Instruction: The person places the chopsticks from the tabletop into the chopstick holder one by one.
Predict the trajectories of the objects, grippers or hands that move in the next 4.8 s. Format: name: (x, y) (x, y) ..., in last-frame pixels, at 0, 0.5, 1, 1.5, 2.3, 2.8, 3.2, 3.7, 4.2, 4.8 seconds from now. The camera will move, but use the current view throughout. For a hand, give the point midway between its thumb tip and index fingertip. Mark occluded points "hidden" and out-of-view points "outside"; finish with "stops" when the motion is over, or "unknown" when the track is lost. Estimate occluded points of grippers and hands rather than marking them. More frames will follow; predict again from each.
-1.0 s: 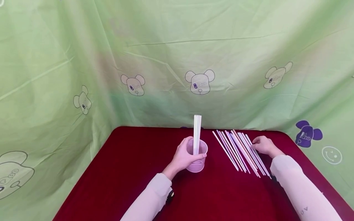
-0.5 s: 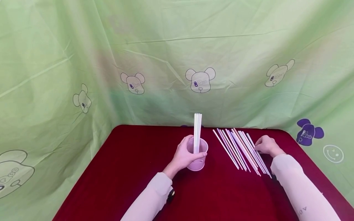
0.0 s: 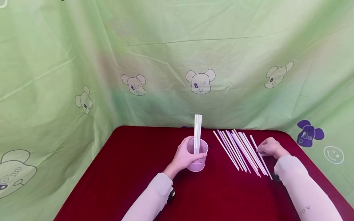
pale blue chopstick: (259, 152) (258, 149) (241, 131) (221, 116) (207, 130) (204, 135) (202, 137) stops

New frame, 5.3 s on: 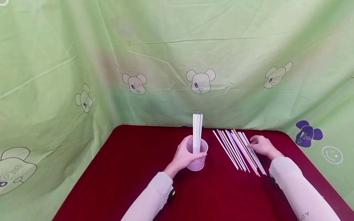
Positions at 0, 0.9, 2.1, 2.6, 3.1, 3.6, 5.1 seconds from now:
pale pink chopstick: (254, 153) (254, 153) (256, 155) (251, 142) (234, 126) (218, 116) (202, 136)
right hand: (254, 145) (256, 149) (260, 151) (256, 137) (240, 121) (223, 114) (206, 139)

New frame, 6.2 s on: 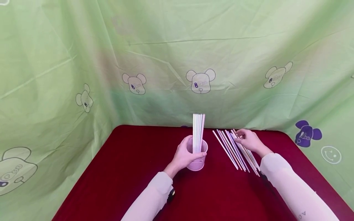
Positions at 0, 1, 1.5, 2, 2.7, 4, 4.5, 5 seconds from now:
pale pink chopstick: (252, 153) (252, 153) (253, 153) (253, 154) (242, 137) (212, 125) (206, 132) (203, 137)
right hand: (239, 137) (253, 146) (255, 148) (257, 150) (246, 132) (215, 123) (209, 133) (206, 138)

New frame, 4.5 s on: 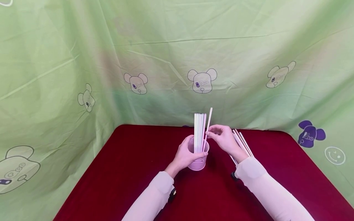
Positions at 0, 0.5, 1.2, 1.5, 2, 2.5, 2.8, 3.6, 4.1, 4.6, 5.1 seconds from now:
pale blue chopstick: (252, 153) (252, 153) (252, 153) (252, 153) (252, 153) (252, 153) (252, 153) (255, 153) (254, 145) (241, 127) (224, 116)
right hand: (210, 132) (208, 138) (226, 132) (237, 135) (248, 141) (253, 146) (254, 147) (257, 148) (257, 139) (245, 122) (229, 113)

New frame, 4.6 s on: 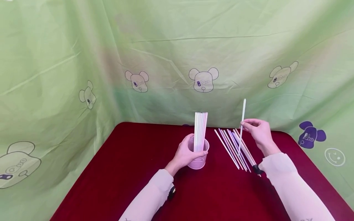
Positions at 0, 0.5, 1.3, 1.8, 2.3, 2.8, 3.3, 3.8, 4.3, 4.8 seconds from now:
pale blue chopstick: (242, 127) (225, 115) (211, 127) (206, 133) (205, 136) stops
right hand: (246, 122) (230, 112) (215, 127) (210, 134) (209, 137) (219, 131) (240, 131) (248, 138) (250, 143) (251, 144)

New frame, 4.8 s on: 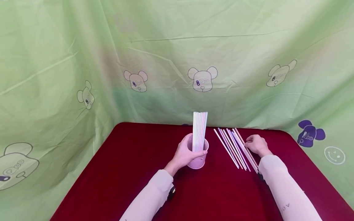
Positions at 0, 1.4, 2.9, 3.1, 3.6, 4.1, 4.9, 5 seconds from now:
peach chopstick: (248, 150) (252, 145) (210, 124) (208, 128) (205, 133) stops
right hand: (251, 144) (255, 142) (213, 126) (211, 129) (208, 136) (208, 138) (230, 129) (233, 130)

